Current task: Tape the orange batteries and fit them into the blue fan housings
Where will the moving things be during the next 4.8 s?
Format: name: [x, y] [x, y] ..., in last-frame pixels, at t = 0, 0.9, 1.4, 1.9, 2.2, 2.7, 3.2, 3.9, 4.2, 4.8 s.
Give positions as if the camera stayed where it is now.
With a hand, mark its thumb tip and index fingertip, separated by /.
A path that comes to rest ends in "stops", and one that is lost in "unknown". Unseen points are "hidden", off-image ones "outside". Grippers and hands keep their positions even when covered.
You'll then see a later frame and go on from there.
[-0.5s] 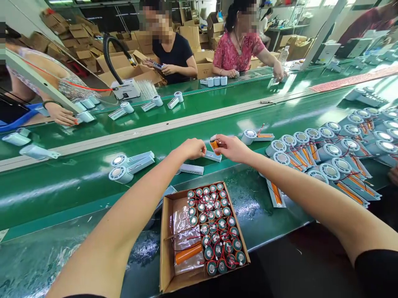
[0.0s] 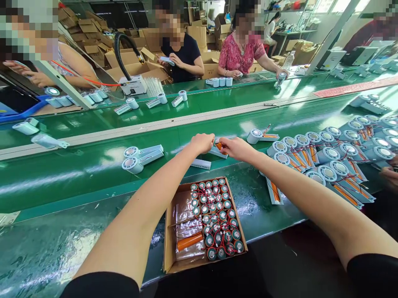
white tape roll: [100, 286] [100, 286] outside outside outside outside [109, 281] [95, 274] stops
orange battery: [220, 146] [243, 141] [260, 138] stops
orange battery: [190, 241] [190, 241] [190, 241] [190, 241] [192, 258] outside [380, 223] [360, 250] [345, 230] [259, 144]
blue fan housing: [215, 149] [225, 139] [257, 135] stops
blue fan housing: [198, 163] [198, 163] [198, 163] [198, 163] [198, 163] [198, 163] [198, 163] [224, 138] [224, 131] [235, 155]
left hand: [212, 145]/[212, 143] [175, 170]/[175, 163] outside/[104, 291] outside outside outside [130, 296]/[128, 280] [230, 150]/[228, 142] [223, 146]/[221, 139] [228, 157]/[227, 154]
right hand: [221, 151]/[218, 145] [227, 145]/[230, 146] [219, 258]/[212, 244] outside [190, 240]/[187, 235] outside [373, 224]/[373, 214] [362, 246]/[362, 230] [348, 229]/[345, 217] [253, 147]/[254, 137]

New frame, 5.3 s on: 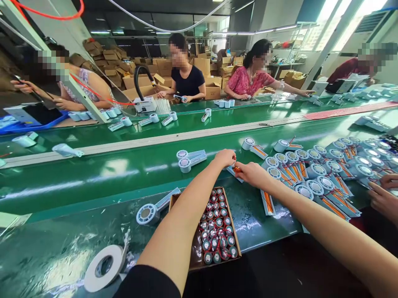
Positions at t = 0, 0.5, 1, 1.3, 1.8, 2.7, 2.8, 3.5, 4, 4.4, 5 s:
white tape roll: [104, 267] [104, 267] [104, 267] [104, 267] [117, 293] [146, 290] [149, 290] outside outside outside [127, 273]
orange battery: [237, 170] [238, 167] [238, 164] [256, 171] stops
orange battery: hidden hidden hidden hidden hidden hidden hidden outside outside outside [300, 293]
blue fan housing: [233, 170] [231, 170] [233, 159] [252, 172] stops
blue fan housing: [191, 163] [191, 163] [186, 163] [124, 217] [112, 230] stops
blue fan housing: [189, 155] [189, 155] [182, 157] [121, 206] stops
left hand: [237, 164]/[234, 161] [237, 161]/[234, 156] [186, 182]/[189, 161] [124, 225]/[129, 198] outside/[125, 295] outside/[149, 295] outside/[153, 297] outside outside outside [159, 234]/[157, 216]
right hand: [238, 174]/[235, 167] [233, 176]/[236, 171] [233, 168]/[234, 162] [257, 243]/[253, 226] outside/[217, 274] [191, 204]/[198, 199] [191, 205]/[194, 199] outside/[222, 295] outside/[228, 288] [238, 297]/[249, 259] [305, 256]/[322, 235]

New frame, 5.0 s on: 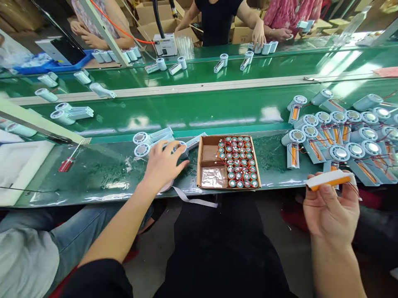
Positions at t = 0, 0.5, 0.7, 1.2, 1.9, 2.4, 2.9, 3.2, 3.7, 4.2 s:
white tape roll: [163, 184] [163, 184] [163, 184] [164, 182] [165, 180] [159, 189] [155, 188] [158, 189] [198, 206] [215, 227]
orange battery: [331, 181] [318, 138] [269, 85] [220, 113] [223, 122] stops
orange battery: hidden hidden hidden hidden hidden hidden [221, 154] [221, 151] [234, 204] [251, 235]
blue fan housing: [185, 147] [213, 118] stops
left hand: [184, 162]/[182, 150] [205, 121]/[209, 122] [210, 121]/[212, 121] [215, 112]/[217, 112] [176, 174]/[176, 168] [165, 199]/[165, 193] [162, 202]/[161, 190] [163, 204]/[164, 193] [185, 215]/[201, 209] [199, 230]/[216, 232]
right hand: [319, 186]/[343, 174] [307, 162]/[337, 147] [270, 136]/[292, 115] [221, 122]/[221, 119] [283, 205]/[278, 202] [190, 231]/[192, 232] [225, 146]/[215, 147] [223, 141]/[218, 141] [238, 191]/[235, 189] [248, 224]/[240, 217]

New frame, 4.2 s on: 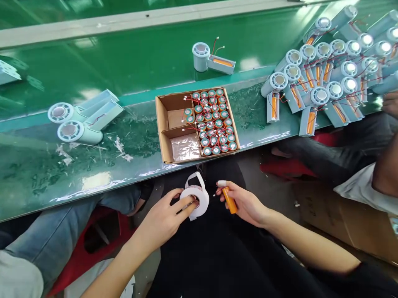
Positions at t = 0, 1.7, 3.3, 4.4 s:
white tape roll: [194, 201] [109, 175] [99, 168] [99, 168]
orange battery: [229, 200] [311, 148] [193, 58] hidden
blue fan housing: [87, 128] [87, 128] [168, 68] [177, 71]
left hand: [177, 209]/[196, 205] [129, 191]/[133, 182] [171, 67]/[173, 69] [185, 64]/[187, 64]
right hand: [226, 191]/[218, 186] [312, 146]/[334, 135] [188, 60]/[189, 51] [191, 82]/[189, 80]

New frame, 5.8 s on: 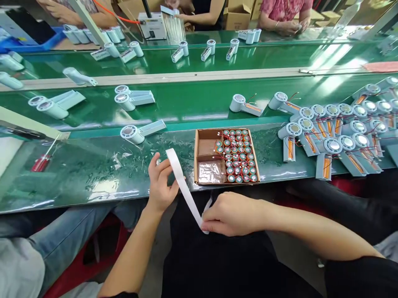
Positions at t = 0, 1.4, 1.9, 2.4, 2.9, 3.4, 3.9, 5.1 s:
white tape roll: [175, 167] [222, 220] [224, 213] [153, 180] stops
orange battery: hidden [239, 216] [256, 204] [313, 173] [316, 155] [229, 100] [224, 115] hidden
blue fan housing: [141, 132] [141, 132] [141, 132] [141, 132] [165, 115] [209, 117] [214, 117] [225, 118]
left hand: [180, 177]/[177, 169] [213, 228]/[223, 226] [218, 224]/[231, 224] [153, 189]/[154, 181] [165, 119]/[166, 121] [206, 119]/[208, 119] [214, 112]/[214, 112] [225, 106]/[221, 105]
right hand: [202, 231]/[213, 233] [225, 203]/[228, 211] [245, 211]/[263, 192] [301, 178]/[331, 159] [298, 162]/[334, 140] [227, 106]/[226, 92] [222, 118]/[221, 115] [227, 119]/[228, 121]

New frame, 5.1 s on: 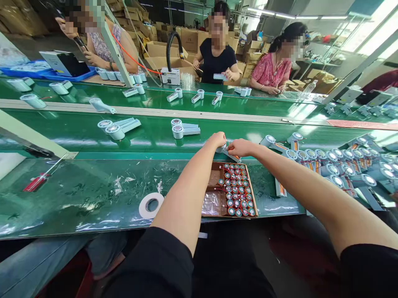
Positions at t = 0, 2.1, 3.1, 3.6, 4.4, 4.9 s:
white tape roll: [152, 205] [152, 205] [152, 205] [152, 205] [180, 209] [171, 218]
orange battery: hidden [238, 162] hidden [274, 222] hidden hidden
orange battery: [221, 181] [221, 181] [221, 181] [221, 181] [221, 181] [208, 194]
blue fan housing: [228, 151] [227, 153] [216, 246] [253, 208] [243, 141] [243, 141]
left hand: [228, 142]/[224, 140] [163, 204]/[149, 180] [220, 255]/[211, 234] [184, 242]/[177, 212] [171, 222]/[181, 218] [172, 235]/[177, 223]
right hand: [230, 153]/[230, 154] [238, 156]/[239, 150] [223, 258]/[217, 260] [247, 232]/[242, 238] [195, 272]/[206, 274] [217, 191]/[217, 187]

